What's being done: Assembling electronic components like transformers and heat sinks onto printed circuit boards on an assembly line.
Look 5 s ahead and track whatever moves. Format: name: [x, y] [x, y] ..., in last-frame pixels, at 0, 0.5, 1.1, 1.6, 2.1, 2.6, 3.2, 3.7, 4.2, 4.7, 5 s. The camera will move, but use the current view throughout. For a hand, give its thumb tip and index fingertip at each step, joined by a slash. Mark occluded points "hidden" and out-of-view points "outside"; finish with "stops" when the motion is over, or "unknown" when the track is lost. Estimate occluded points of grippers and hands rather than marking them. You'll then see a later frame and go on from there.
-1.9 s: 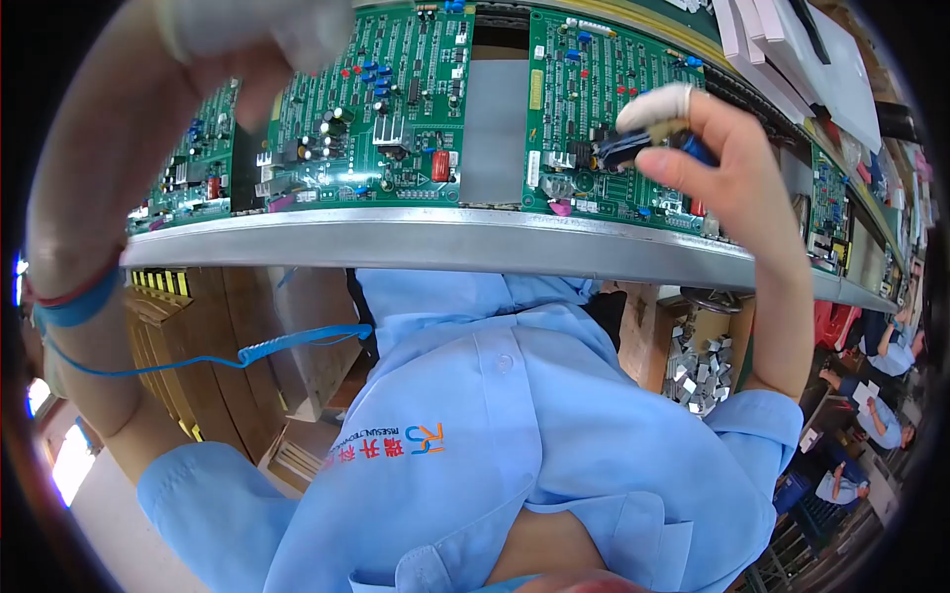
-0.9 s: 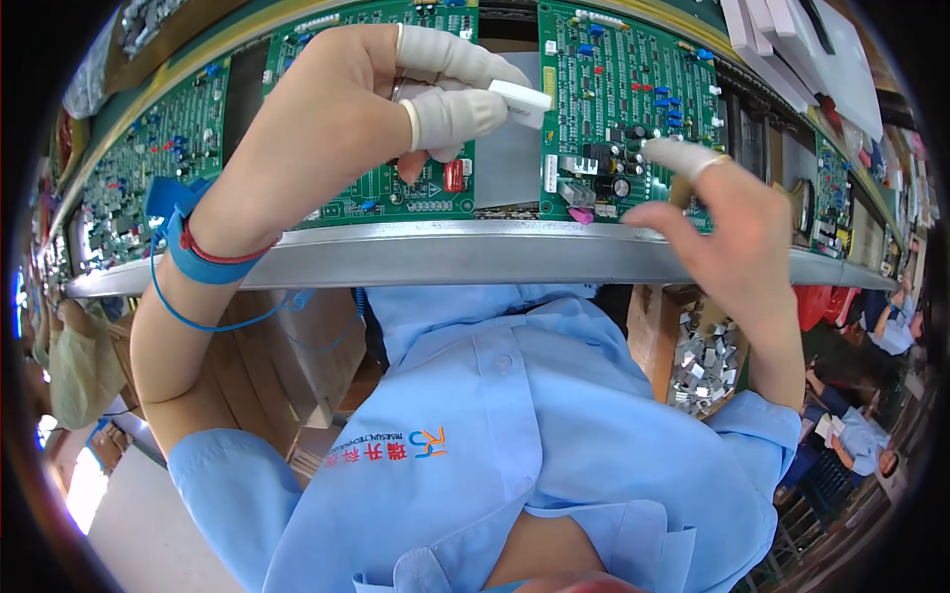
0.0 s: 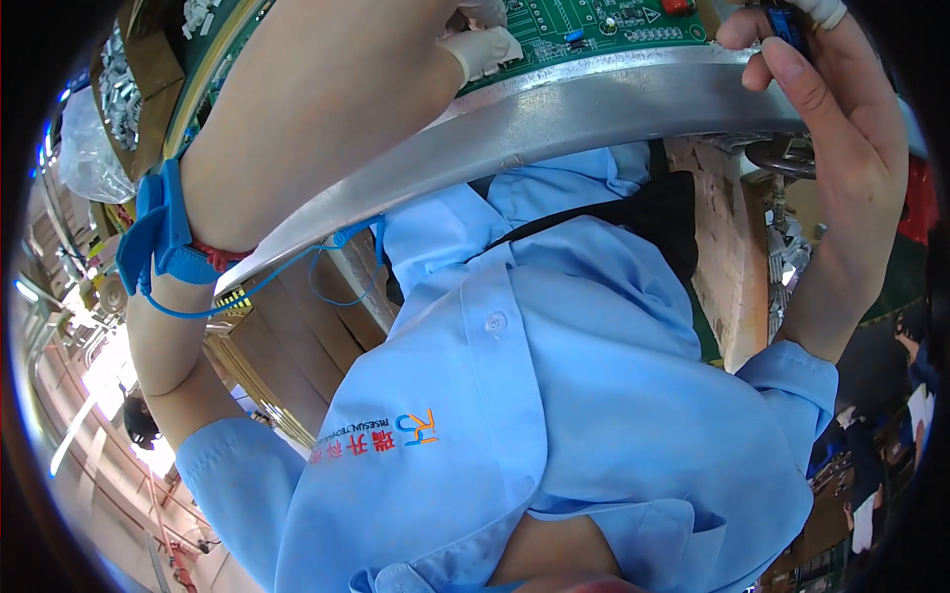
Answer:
black cylindrical capacitor: [787, 27] [773, 35] [630, 29] [240, 183] [257, 184] hidden hidden hidden hidden [254, 180] [254, 180]
left hand: [476, 46]/[460, 39] [502, 51]/[499, 44] [362, 33]/[379, 15] [159, 217]/[153, 194] [185, 228]/[174, 212] [240, 212]/[236, 196] [270, 180]/[273, 171] [257, 190]/[241, 157] [206, 171]/[185, 131] [212, 272]/[189, 260] [260, 400]/[259, 401]
right hand: outside [758, 32]/outside [660, 41]/outside [263, 167]/[231, 161] [274, 170]/[257, 168] [291, 151]/[258, 126] [403, 106]/[375, 61] unknown

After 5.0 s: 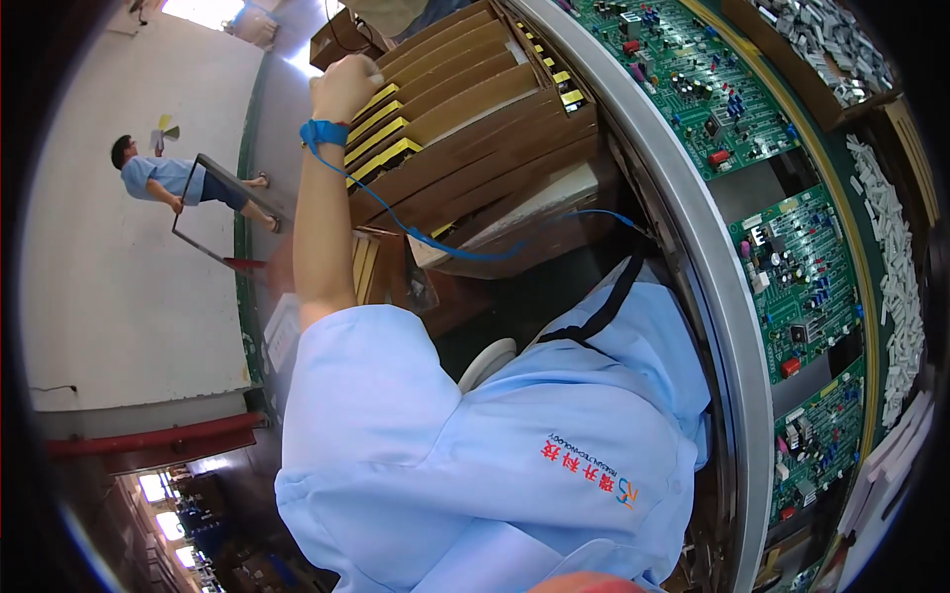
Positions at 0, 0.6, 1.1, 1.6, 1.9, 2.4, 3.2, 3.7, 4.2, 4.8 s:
yellow and black transformer: hidden hidden [348, 65] outside outside [708, 129] [845, 430] [823, 493] [807, 480] [799, 489]
small coil inductor: hidden hidden [785, 534] [790, 466] [792, 466] [791, 465] hidden hidden hidden hidden
left hand: [381, 76]/[376, 72] [367, 69]/[364, 69] [357, 54]/[361, 52] outside outside [760, 76]/[762, 110] [834, 473]/[856, 407] [810, 494]/[858, 486] [802, 468]/[826, 482] [792, 491]/[829, 484]
right hand: [733, 405]/[737, 402] [641, 583]/[639, 585] [775, 547]/[799, 541] [783, 483]/[803, 473] [786, 484]/[803, 474] [784, 489]/[801, 477] [775, 553]/[805, 548] [637, 555]/[637, 562] [635, 548]/[636, 551] [632, 549]/[639, 552]

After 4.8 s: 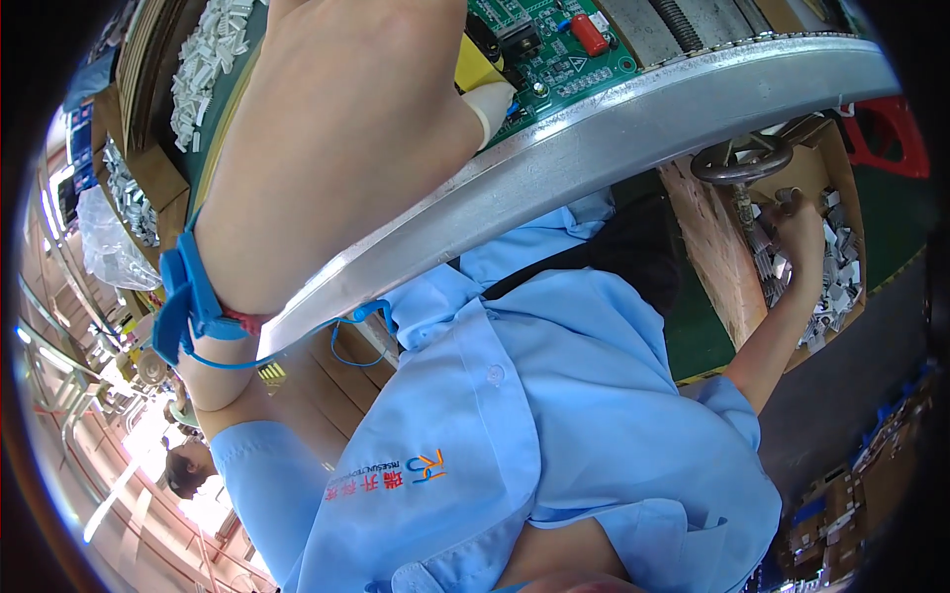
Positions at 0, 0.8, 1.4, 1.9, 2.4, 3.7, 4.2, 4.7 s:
yellow and black transformer: [478, 59] [468, 61] [458, 63] stops
yellow and black transformer: hidden hidden hidden hidden hidden [252, 350] [230, 308] [294, 229]
small coil inductor: hidden hidden hidden hidden [475, 73] [288, 249] hidden hidden
left hand: [476, 92]/outside [472, 95]/[506, 82] [272, 448]/[267, 447] [314, 450]/[316, 452] [317, 468]/[315, 471] [238, 389]/[233, 316] [234, 342]/[199, 275] [296, 267]/[231, 182]
right hand: [774, 210]/[782, 193] [781, 183]/[787, 176] [675, 65]/[682, 58] [849, 141]/[853, 135] [514, 81]/[419, 8] [309, 255]/[281, 252] [265, 231]/[243, 223] unknown

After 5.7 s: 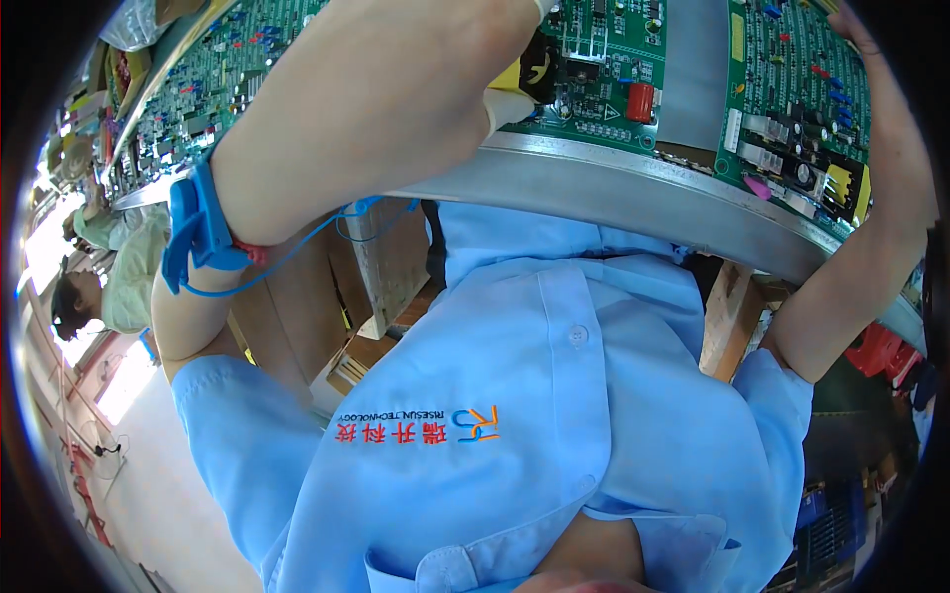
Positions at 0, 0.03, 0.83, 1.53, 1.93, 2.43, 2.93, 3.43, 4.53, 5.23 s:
green circuit board: [586, 67] [586, 67] [586, 67] [583, 24] [665, 37] [851, 128] [909, 192] hidden hidden hidden
green circuit board: [237, 67] [237, 67] [237, 67] [237, 67] [237, 67] [237, 67] [237, 67] [468, 18] [587, 38] [587, 38]
green circuit board: [196, 108] [196, 108] [196, 108] [196, 108] [196, 108] [203, 97] [206, 100] [291, 52] [303, 49] [303, 49]
yellow and black transformer: [525, 70] [526, 70] [782, 137] hidden hidden hidden hidden hidden hidden hidden
left hand: [445, 80]/outside [443, 83]/outside [495, 59]/outside [203, 79]/[205, 42] [199, 71]/[205, 48] [213, 67]/[196, 77] [198, 65]/[184, 65] [273, 23]/[251, 12] outside [325, 18]/outside

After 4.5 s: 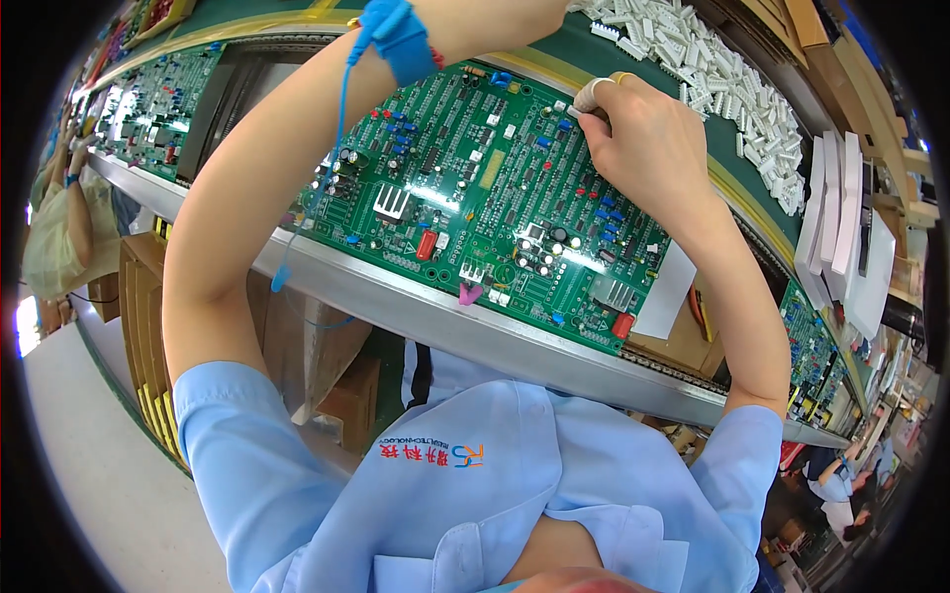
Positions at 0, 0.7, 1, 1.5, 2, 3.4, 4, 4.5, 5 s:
white plastic connector: [574, 111] [574, 160] [574, 160] [574, 160] [574, 160] hidden hidden hidden hidden
white plastic connector: hidden hidden [521, 242] [510, 262] [511, 263] [541, 278] stops
white plastic connector: hidden [691, 91] [688, 92] [720, 116] [711, 106] [399, 43] [403, 43] hidden hidden
white plastic connector: hidden hidden hidden hidden hidden hidden [300, 132] [317, 168] [322, 184]
left hand: outside [500, 193]/[520, 155] [502, 252]/[491, 236] [492, 268]/[469, 269] [498, 264]/[475, 267] [243, 79]/[252, 61] [268, 154]/[267, 152] [291, 171]/[279, 180] [298, 160]/[277, 176]
right hand: [593, 114]/[596, 112] [694, 109]/[697, 95] [695, 111]/[707, 107] [723, 120]/[730, 108] [717, 121]/[726, 115] [409, 33]/[413, 26] [411, 35]/[418, 28] [441, 22]/[438, 8] [696, 121]/[687, 96]

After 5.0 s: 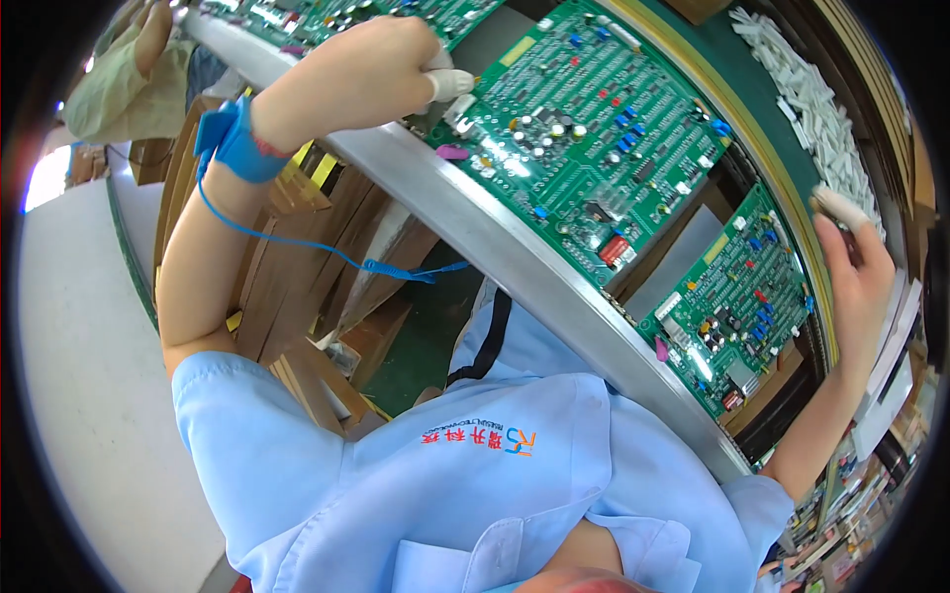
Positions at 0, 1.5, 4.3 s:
left hand: [462, 88]/[422, 94] outside unknown
right hand: [825, 222]/[824, 197] [886, 362]/[897, 350] [698, 341]/[709, 315]

